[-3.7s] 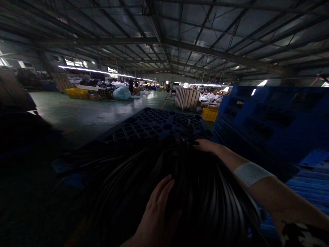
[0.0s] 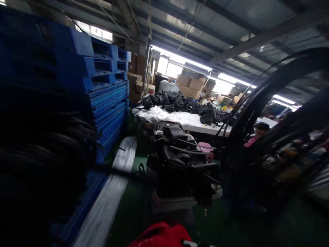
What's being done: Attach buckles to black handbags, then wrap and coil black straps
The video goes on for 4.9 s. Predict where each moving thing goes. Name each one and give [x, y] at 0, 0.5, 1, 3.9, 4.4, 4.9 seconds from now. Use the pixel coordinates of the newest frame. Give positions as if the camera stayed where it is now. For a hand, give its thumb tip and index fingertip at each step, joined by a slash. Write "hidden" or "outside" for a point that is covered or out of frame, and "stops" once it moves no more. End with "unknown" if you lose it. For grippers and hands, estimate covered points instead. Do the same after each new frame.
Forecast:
bundle of long black straps: hidden hidden [327, 170] [191, 102] [186, 115] [185, 115]

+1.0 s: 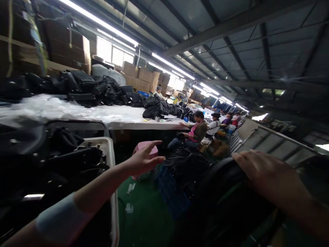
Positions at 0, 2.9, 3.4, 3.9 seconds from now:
bundle of long black straps: [226, 189] [116, 91] [119, 112] [116, 112]
right hand: [251, 166]/[238, 161] [143, 95]/[142, 94] [143, 110]/[142, 108] [150, 111]/[151, 111]

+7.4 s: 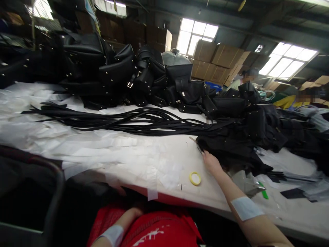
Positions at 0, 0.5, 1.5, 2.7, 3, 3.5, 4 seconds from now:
black-edged smartphone: [201, 150] [197, 156] [203, 160] stops
translucent white paper sleeve: hidden hidden [138, 143] [153, 150] [151, 152] [151, 160] [154, 161]
right hand: [203, 155]/[204, 151] [196, 161]/[198, 161] [186, 183]/[183, 181] [171, 186]/[168, 189] [167, 183]/[164, 186] [164, 179]/[160, 183] [161, 179]/[158, 183]

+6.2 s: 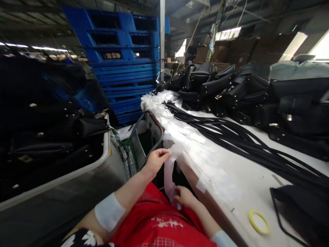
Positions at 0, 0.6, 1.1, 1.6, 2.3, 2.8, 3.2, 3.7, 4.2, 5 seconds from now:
translucent white paper sleeve: [170, 172] [183, 170] [186, 164] [187, 170] [193, 161] [190, 160] [191, 161] [191, 164] [188, 161] [179, 159]
left hand: [173, 154]/[171, 154] [182, 158]/[182, 162] [189, 157]/[189, 158] [192, 163]/[185, 164] [190, 166]/[191, 159] [191, 163]/[191, 162] [187, 159]/[189, 159] [192, 167]/[188, 166] [190, 159]/[187, 163] [179, 158]/[174, 162]
right hand: [171, 189]/[171, 185] [188, 164]/[187, 168] [188, 166]/[188, 172] [186, 171]/[183, 171] [192, 163]/[194, 168] [192, 160]/[188, 164] [203, 155]/[197, 158] [194, 162]/[202, 148] [190, 165]/[186, 153] [212, 129]/[212, 132]

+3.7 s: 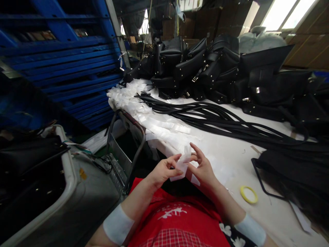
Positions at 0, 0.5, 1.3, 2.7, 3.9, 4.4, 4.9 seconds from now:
translucent white paper sleeve: [182, 165] [178, 160] [168, 161] [182, 191] [180, 173] [187, 188] [176, 183]
black strap with punched holes: hidden hidden [197, 121] [196, 147] [186, 151] [177, 155] [191, 148]
left hand: [184, 174]/[179, 172] [180, 161]/[177, 165] [168, 163]/[163, 167] [181, 197]/[179, 197] [178, 178]/[177, 182] [184, 193]/[183, 195] [171, 189]/[171, 192]
right hand: [185, 164]/[190, 144] [181, 165]/[174, 154] [195, 117]/[195, 120] [184, 157]/[178, 161] [182, 158]/[177, 163] [167, 170]/[165, 163] [189, 141]/[186, 145]

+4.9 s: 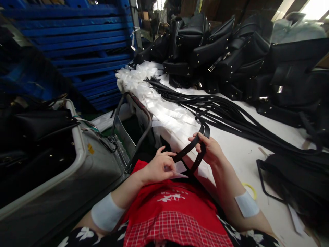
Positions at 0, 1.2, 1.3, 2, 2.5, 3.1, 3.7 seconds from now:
translucent white paper sleeve: [180, 169] [176, 162] [176, 162] [178, 161] [174, 164] [175, 167] [176, 168]
black strap with punched holes: [199, 139] [212, 134] [213, 135] [205, 136] [232, 149] [230, 146] [222, 144]
left hand: [174, 174]/[174, 177] [173, 166]/[174, 168] [173, 166]/[174, 168] [179, 166]/[177, 168] [177, 166]/[173, 167] [178, 171]/[174, 170] [180, 171]/[176, 171]
right hand: [199, 132]/[195, 136] [204, 141]/[200, 148] [205, 140]/[201, 148] [192, 146]/[190, 155] [269, 117]/[251, 129] [290, 117]/[291, 115] [259, 110]/[243, 115]

